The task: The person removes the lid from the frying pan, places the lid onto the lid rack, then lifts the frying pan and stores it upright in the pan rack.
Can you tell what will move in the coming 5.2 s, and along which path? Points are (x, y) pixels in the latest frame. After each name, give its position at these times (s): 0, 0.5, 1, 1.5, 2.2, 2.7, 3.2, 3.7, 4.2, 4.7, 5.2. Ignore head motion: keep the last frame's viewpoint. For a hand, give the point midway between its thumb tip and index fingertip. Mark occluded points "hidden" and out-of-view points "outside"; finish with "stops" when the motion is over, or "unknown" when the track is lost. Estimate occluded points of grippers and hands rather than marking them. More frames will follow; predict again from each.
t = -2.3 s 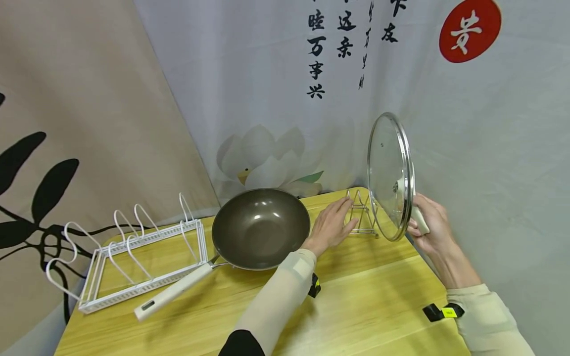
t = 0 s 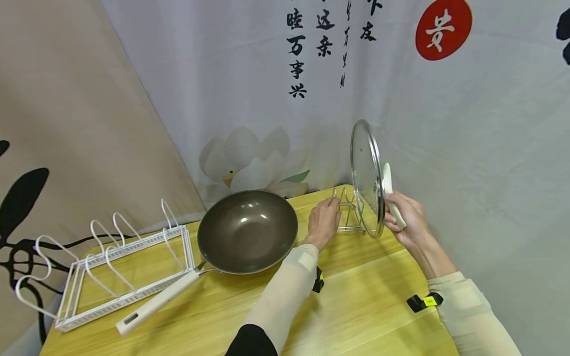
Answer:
glass lid with white handle: (368, 179) (365, 180) (364, 182) (362, 184) (358, 188) (356, 188) (354, 188) stops
right hand: (377, 196) (376, 197) (373, 198) (370, 200) (366, 201) (363, 199) (361, 198) (359, 196) stops

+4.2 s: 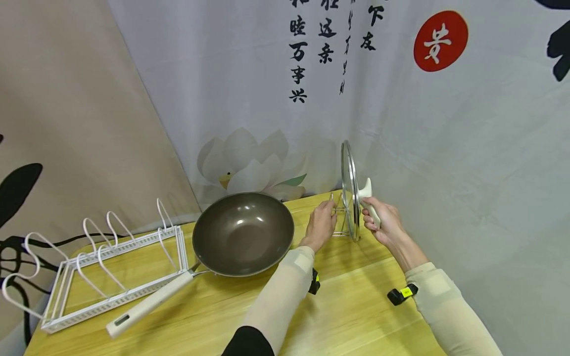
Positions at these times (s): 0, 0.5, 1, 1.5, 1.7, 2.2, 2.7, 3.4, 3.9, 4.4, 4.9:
glass lid with white handle: (351, 191) (351, 191) (349, 191) (346, 190) (343, 191) (340, 191) (337, 192) stops
right hand: (356, 199) (355, 198) (353, 198) (349, 198) (347, 198) (344, 198) (340, 199) stops

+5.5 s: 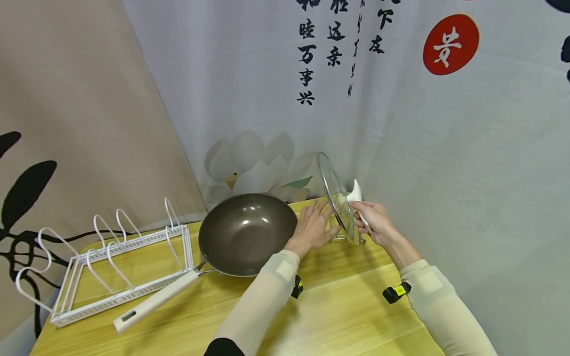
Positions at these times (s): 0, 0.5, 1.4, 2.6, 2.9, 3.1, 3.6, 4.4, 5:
left hand: (332, 214) (323, 215) (303, 217) (256, 234) (238, 241) (225, 244) (202, 253) (180, 266) (178, 274)
right hand: (344, 204) (344, 204) (344, 204) (345, 206) (346, 206) (346, 206) (347, 204) (356, 195) (358, 195)

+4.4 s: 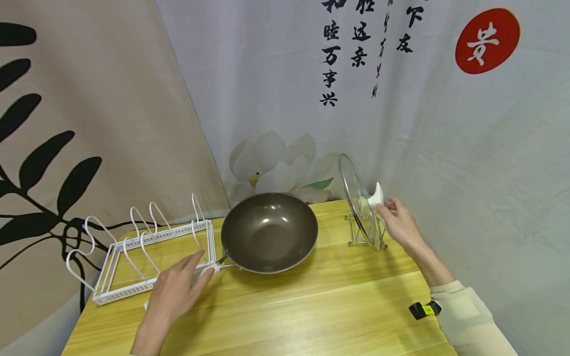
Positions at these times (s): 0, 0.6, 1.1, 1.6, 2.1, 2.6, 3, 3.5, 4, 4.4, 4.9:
left hand: (203, 258) (202, 266) (200, 272) (195, 275) stops
right hand: (378, 198) (379, 198) (369, 199) (354, 207) (342, 214) (328, 221) (319, 228) (307, 241) (301, 248) stops

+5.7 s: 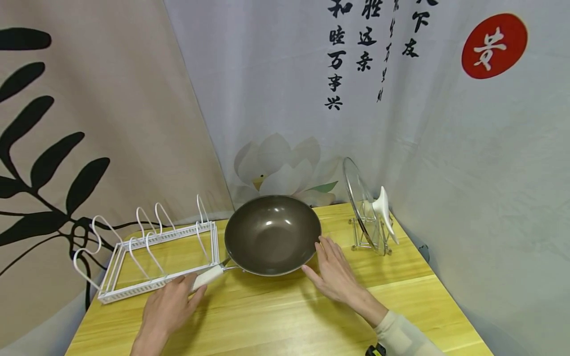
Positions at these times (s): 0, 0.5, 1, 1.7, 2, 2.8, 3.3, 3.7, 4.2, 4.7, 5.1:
left hand: (197, 280) (197, 281) (199, 285) (202, 293) (202, 295) (204, 298) (207, 300) (209, 301) (211, 306) (213, 307) (214, 309)
right hand: (305, 253) (305, 254) (305, 251) (304, 249) (304, 248) (304, 247) (303, 246) (304, 245) stops

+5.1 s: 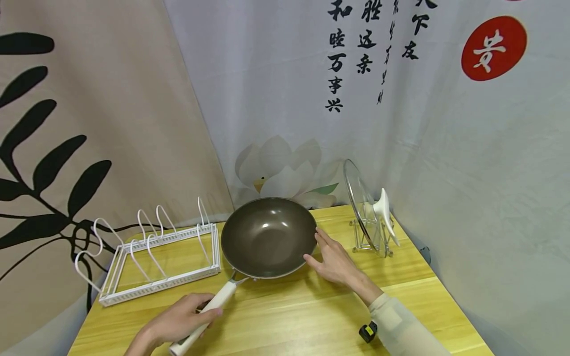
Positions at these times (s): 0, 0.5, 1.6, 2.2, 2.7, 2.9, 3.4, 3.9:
left hand: (215, 311) (218, 312) (223, 315) (228, 319) (231, 318) (234, 318) (239, 319) (241, 318)

